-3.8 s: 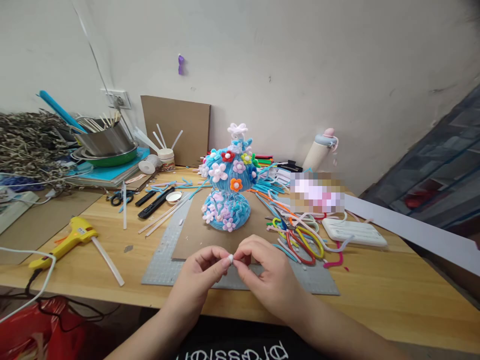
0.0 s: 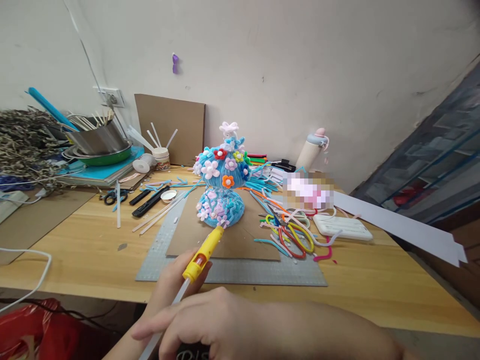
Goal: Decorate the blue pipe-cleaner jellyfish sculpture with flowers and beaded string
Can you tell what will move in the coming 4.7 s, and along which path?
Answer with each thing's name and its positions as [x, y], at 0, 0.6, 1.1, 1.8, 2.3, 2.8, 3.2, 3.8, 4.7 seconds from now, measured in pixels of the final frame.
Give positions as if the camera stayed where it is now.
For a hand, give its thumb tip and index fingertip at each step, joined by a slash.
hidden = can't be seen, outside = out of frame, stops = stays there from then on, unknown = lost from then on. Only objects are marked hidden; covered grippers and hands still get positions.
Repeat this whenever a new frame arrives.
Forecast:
small white pom-pom: hidden [241, 265] [242, 268] [242, 267] [239, 269] [246, 256] [257, 239] [275, 127] [224, 121]
yellow hot glue gun: [204, 254] [179, 283] [183, 287] [182, 288] [174, 293] [168, 286] [135, 255] [95, 217] [95, 217]
left hand: [205, 271]/[203, 260] [170, 292]/[196, 299] [177, 297]/[194, 305] [177, 297]/[188, 306] [174, 306]/[185, 302] [158, 296]/[170, 279] unknown
right hand: outside [236, 264]/[245, 264] [237, 271]/[246, 269] [238, 270]/[246, 269] [235, 274]/[243, 272] [244, 257]/[246, 258] [260, 242]/[261, 247] [279, 130]/[281, 132] [221, 113]/[228, 121]

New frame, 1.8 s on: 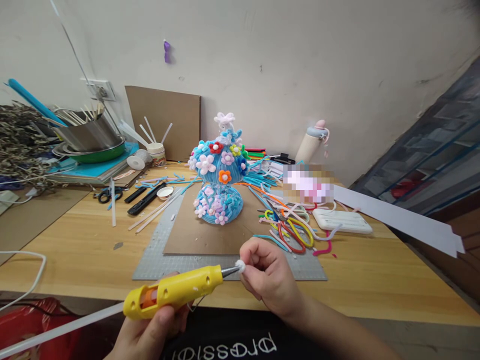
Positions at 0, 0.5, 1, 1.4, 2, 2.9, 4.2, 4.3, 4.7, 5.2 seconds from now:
small white pom-pom: [240, 266] [236, 268] [244, 254] [256, 236] [273, 115] [218, 111] [218, 123] [218, 123] [216, 120] [217, 118]
yellow hot glue gun: [176, 291] [168, 296] [164, 286] [130, 256] [85, 217] stops
left hand: [170, 301]/[184, 307] [168, 310]/[180, 304] [153, 297]/[165, 279] unknown
right hand: [235, 269]/[244, 268] [233, 273]/[241, 271] [241, 256]/[244, 257] [259, 240]/[260, 245] [278, 119]/[280, 121] [215, 103]/[223, 112] [228, 129]/[218, 117] [224, 128]/[214, 120] [216, 129]/[210, 127] [217, 126]/[212, 126]

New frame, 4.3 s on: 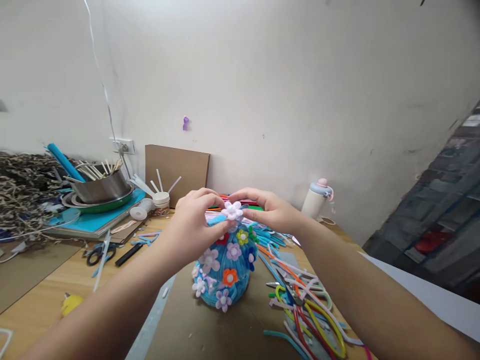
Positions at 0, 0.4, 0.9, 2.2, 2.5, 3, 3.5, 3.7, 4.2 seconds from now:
small white pom-pom: [233, 210] [231, 205] [232, 202] [233, 200] [234, 200] [238, 202] stops
left hand: [234, 220]/[229, 211] [228, 211]/[228, 202] [226, 210]/[229, 206] [225, 207]/[231, 205] [225, 206]/[232, 205] [221, 209]/[225, 186] [188, 204]/[199, 198] [180, 214]/[200, 200] [173, 248]/[178, 237]
right hand: [239, 214]/[228, 201] [230, 210]/[223, 207] [231, 205]/[226, 205] [231, 204]/[225, 206] [231, 204]/[225, 205] [234, 203]/[226, 202] [277, 205]/[271, 198] [274, 230]/[271, 215] [286, 244]/[278, 233]

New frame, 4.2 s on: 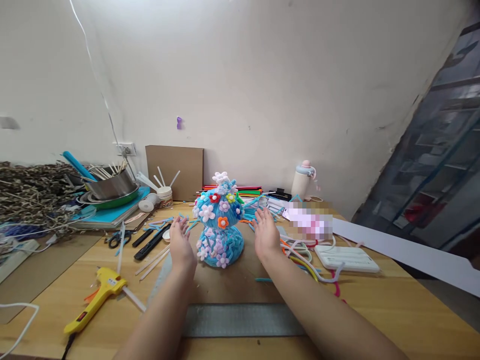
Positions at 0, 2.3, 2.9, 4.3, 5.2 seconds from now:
blue pipe-cleaner jellyfish sculpture with flowers: [219, 221] [219, 221] [222, 221] [215, 210] [203, 208]
left hand: [177, 222]/[181, 216] [202, 236]/[202, 234] [199, 238]/[201, 234] [206, 238]/[208, 235] [201, 238]/[200, 233]
right hand: [267, 211]/[263, 206] [265, 268]/[264, 270] [228, 260]/[233, 234] [242, 254]/[244, 247] [274, 228]/[271, 224]

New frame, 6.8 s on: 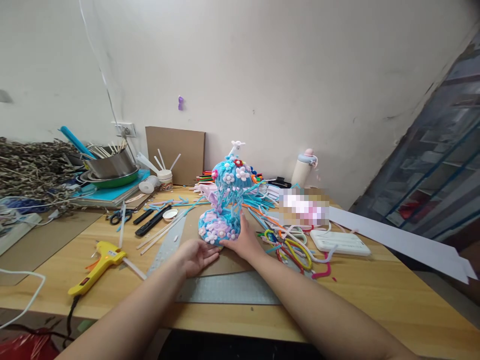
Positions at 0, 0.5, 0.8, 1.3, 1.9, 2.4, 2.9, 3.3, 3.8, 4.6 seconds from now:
left hand: [211, 245]/[214, 237] [200, 244]/[205, 243] [183, 232]/[186, 234] [201, 248]/[201, 245] [198, 250]/[198, 256] [190, 257]/[186, 269] [193, 261]/[194, 268] [197, 279]/[201, 284] [178, 273]/[181, 280] [186, 240]/[184, 220]

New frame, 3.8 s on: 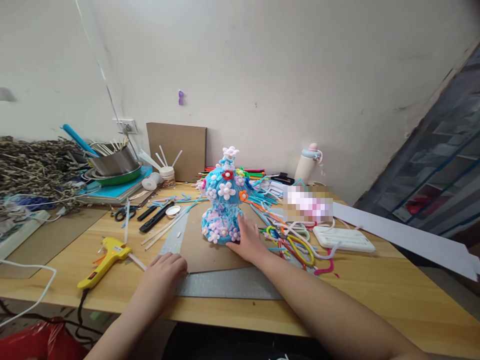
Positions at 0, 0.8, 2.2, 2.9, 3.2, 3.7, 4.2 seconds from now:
left hand: [181, 269]/[183, 275] [188, 237]/[185, 217] [191, 205]/[195, 205] [198, 212]/[202, 211] [202, 213]/[201, 207] [210, 225]/[220, 222] [212, 225]/[220, 220]
right hand: [229, 244]/[237, 214] [237, 250]/[246, 215] [254, 201]/[247, 206] [253, 207]/[242, 207] [253, 210]/[245, 206] [230, 228]/[227, 226] [230, 228]/[226, 222]

